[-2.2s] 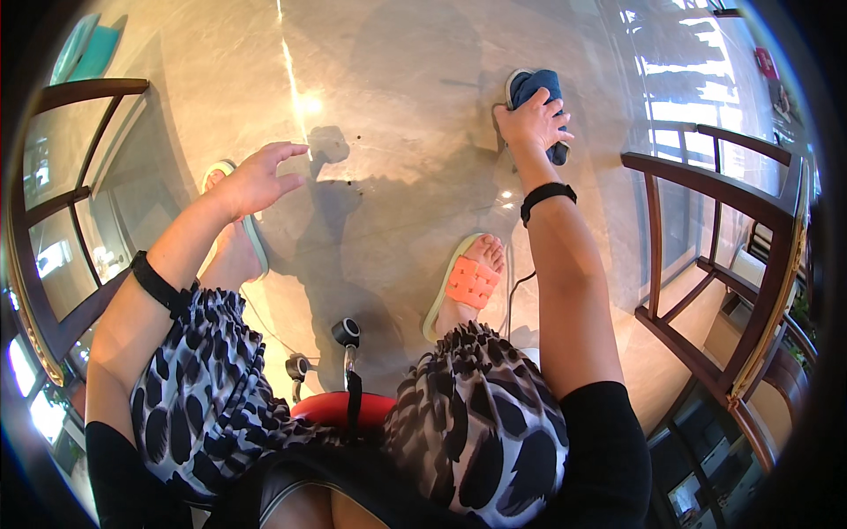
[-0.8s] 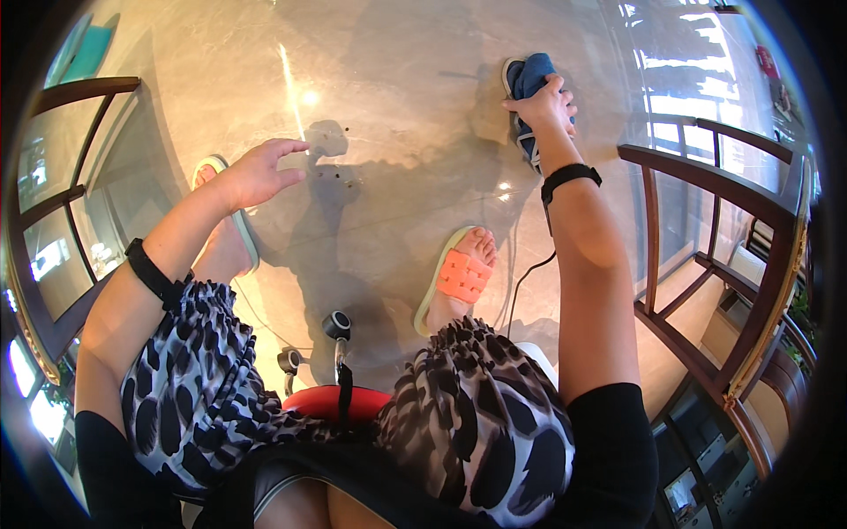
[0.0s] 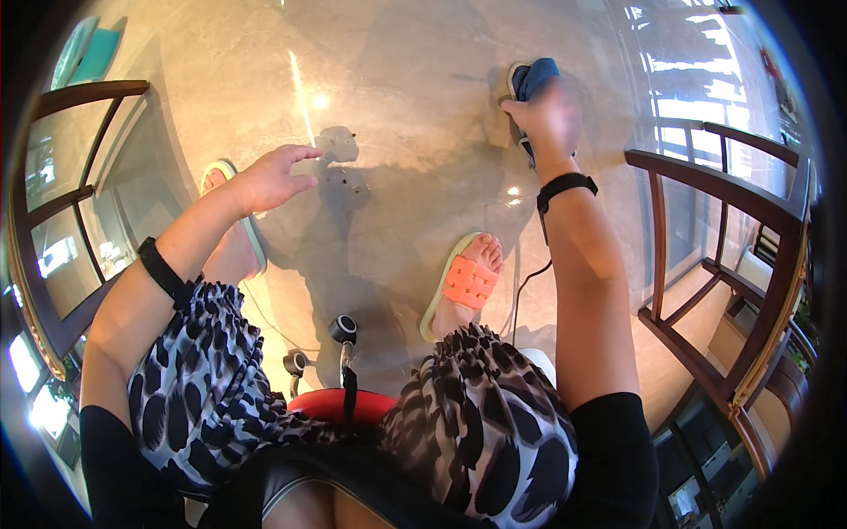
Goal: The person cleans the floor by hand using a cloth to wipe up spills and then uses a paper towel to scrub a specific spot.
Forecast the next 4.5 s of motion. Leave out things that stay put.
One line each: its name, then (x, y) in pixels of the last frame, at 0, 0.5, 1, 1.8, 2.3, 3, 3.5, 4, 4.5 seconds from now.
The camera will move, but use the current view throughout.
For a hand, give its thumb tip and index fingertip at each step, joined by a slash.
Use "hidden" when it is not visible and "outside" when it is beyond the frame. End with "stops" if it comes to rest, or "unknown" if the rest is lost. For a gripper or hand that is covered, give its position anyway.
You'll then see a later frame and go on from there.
blue cloth with white trim: (535, 98) (536, 99) (442, 156) (521, 129) (525, 115) (537, 116) stops
left hand: (312, 182)/(317, 153) (307, 180)/(313, 149) (290, 165)/(295, 136) (294, 164)/(298, 138) (302, 158)/(306, 134) unknown
right hand: (509, 110)/(554, 85) (526, 110)/(553, 85) (451, 172)/(450, 136) (517, 131)/(527, 109) (515, 118)/(526, 95) (521, 121)/(544, 98) (518, 121)/(543, 98) stops

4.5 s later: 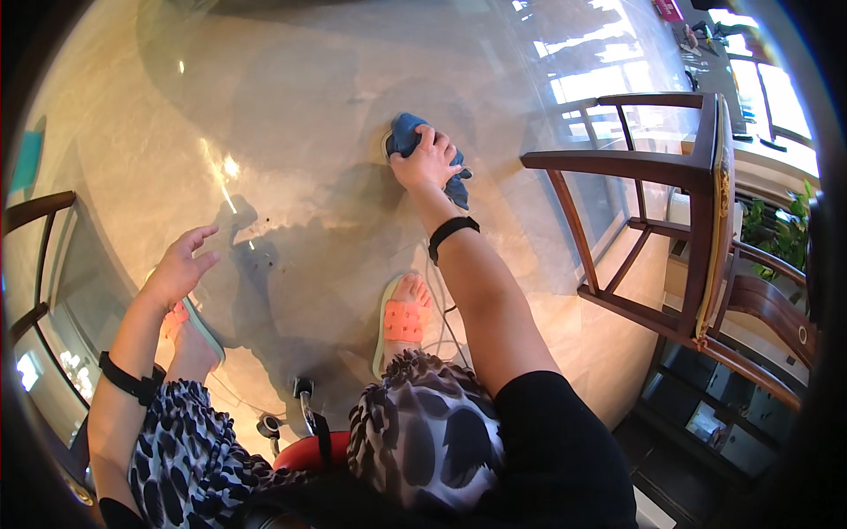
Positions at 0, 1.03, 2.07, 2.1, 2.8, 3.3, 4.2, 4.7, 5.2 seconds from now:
blue cloth with white trim: (420, 148) (373, 198) (386, 193) (407, 193) (340, 76) (357, 149) (275, 219) (246, 146) (212, 191)
left hand: (214, 256)/(214, 228) (228, 251)/(228, 223) (208, 259)/(209, 236) (211, 262)/(211, 239) (206, 261)/(205, 261) (194, 281)/(198, 265) (191, 270)/(191, 251) (193, 272)/(195, 253) (178, 252)/(177, 237)
right hand: (402, 160)/(422, 132) (378, 225)/(376, 188) (396, 215)/(403, 175) (415, 214)/(427, 176) (338, 93)/(338, 59) (376, 167)/(364, 129) (304, 206)/(273, 222) (264, 147)/(233, 132) (220, 194)/(195, 180)

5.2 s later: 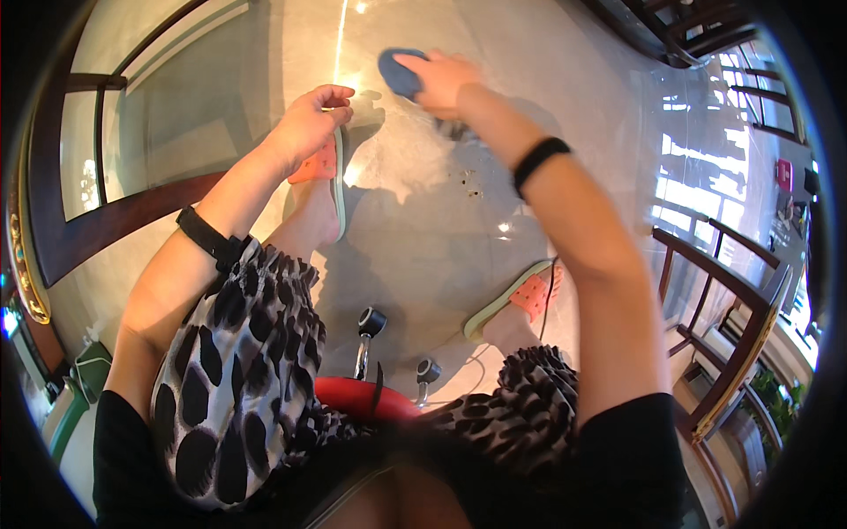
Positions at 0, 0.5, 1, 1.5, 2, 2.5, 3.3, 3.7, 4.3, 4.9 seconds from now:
blue cloth with white trim: (413, 82) (418, 193) (552, 188) (654, 302) (683, 488) (344, 259) (306, 172) (399, 100) (405, 227) (494, 312)
left hand: (350, 112)/(351, 98) (357, 120)/(362, 108) (268, 110)/(280, 86) (100, 337)/(91, 289) (165, 525)/(130, 500) outside (287, 281)/(394, 34) (428, 216)/(416, 37) (443, 137)/outside (582, 156)/(523, 26)
right hand: (422, 90)/(401, 61) (394, 218)/(384, 194) (569, 180)/(572, 130) (669, 274)/(692, 232) (719, 458)/(764, 424) (358, 221)/(381, 161) (288, 204)/(276, 181) (362, 98)/(364, 71) (403, 240)/(416, 201) (482, 304)/(520, 294)

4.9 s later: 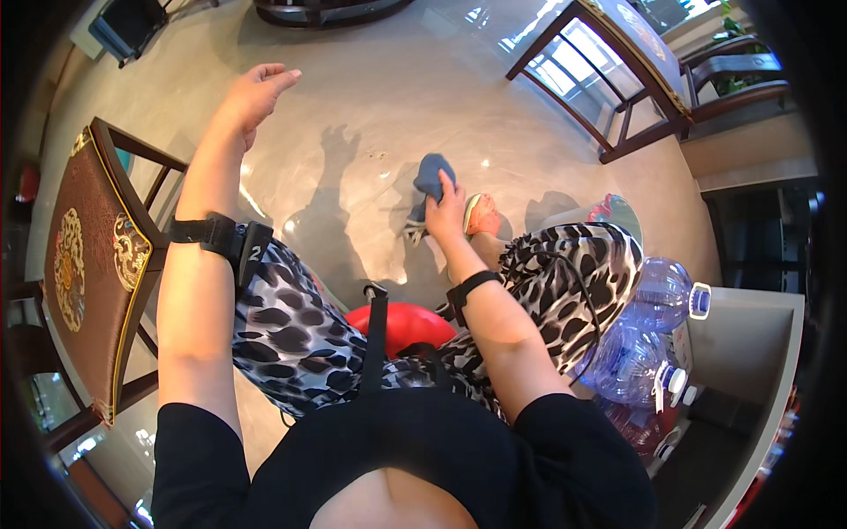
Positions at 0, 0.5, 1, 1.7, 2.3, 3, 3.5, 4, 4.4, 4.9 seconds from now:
blue cloth with white trim: (430, 188) (522, 152) (504, 176) (423, 150) (447, 141) stops
pale yellow paper towel: hidden hidden hidden hidden hidden hidden hidden (585, 235) (605, 164) (386, 130)
left hand: (297, 73)/(282, 70) (311, 93)/(297, 87) (325, 126)/(320, 106) (302, 126)/(293, 105) (312, 132)/(299, 110) (316, 147)/(308, 123) (273, 218)/(262, 194) (301, 201)/(292, 179) (357, 184)/(350, 153) (354, 126)/(368, 113)
right hand: (430, 199)/(440, 171) (522, 154)/(544, 144) (497, 185)/(512, 169) (420, 144)/(420, 123) (467, 94)/(478, 86) (592, 225)/(593, 219) (571, 251)/(567, 252) (596, 231)/(599, 222) (612, 169)/(605, 165) (435, 125)/(430, 122)

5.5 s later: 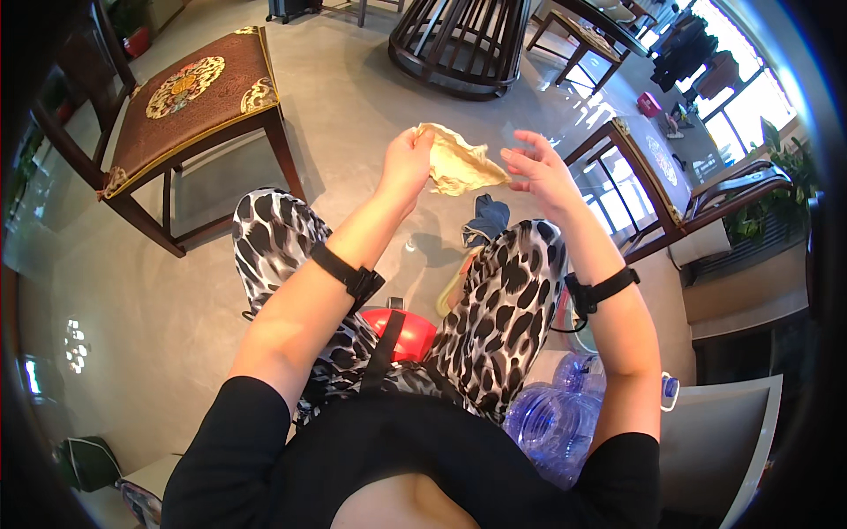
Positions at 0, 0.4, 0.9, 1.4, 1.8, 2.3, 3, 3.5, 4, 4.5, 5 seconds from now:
pale yellow paper towel: (461, 161) (460, 156) (429, 223) (426, 173) (415, 179) (399, 155) (472, 182) (445, 195) (415, 194) (456, 232) (414, 217)
left hand: (432, 129)/(443, 135) (451, 125)/(454, 133) (410, 202)/(402, 211) (413, 164)/(406, 164) (377, 216)/(354, 196) (383, 228)/(356, 194) unknown
right hand: (508, 151)/(513, 137) (474, 144)/(471, 148) (445, 208)/(444, 216) (439, 163)/(444, 165) (421, 192)/(418, 177) (408, 162)/(406, 153) (473, 194)/(475, 186) (452, 209)/(454, 198) (423, 207)/(420, 193) (453, 241)/(459, 230) (403, 234)/(412, 218)

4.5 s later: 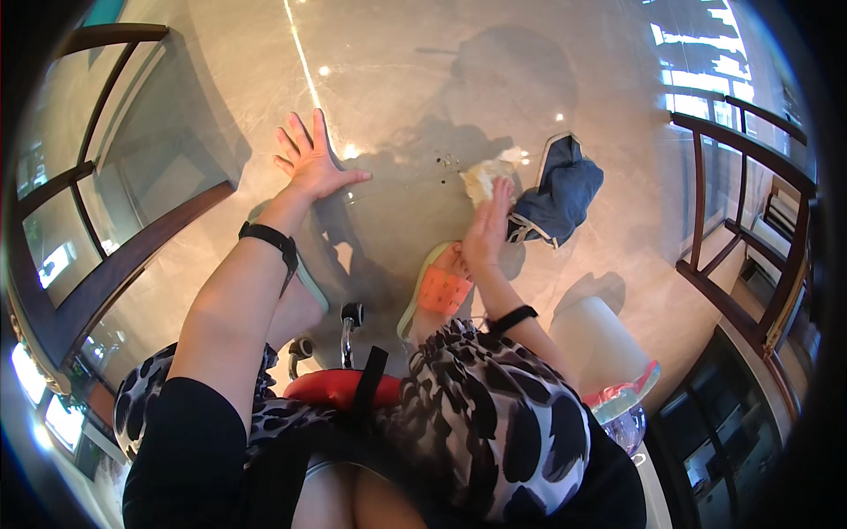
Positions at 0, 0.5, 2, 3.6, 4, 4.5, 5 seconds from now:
pale yellow paper towel: (490, 183) (417, 151) (383, 166) (464, 185) (407, 200) (391, 159) (465, 99)
right hand: (481, 201)/(496, 177) (394, 186)/(413, 153) (391, 174)/(390, 166) (469, 195)/(465, 187) (411, 185)/(413, 190) (407, 163)/(404, 158) (467, 111)/(460, 105)

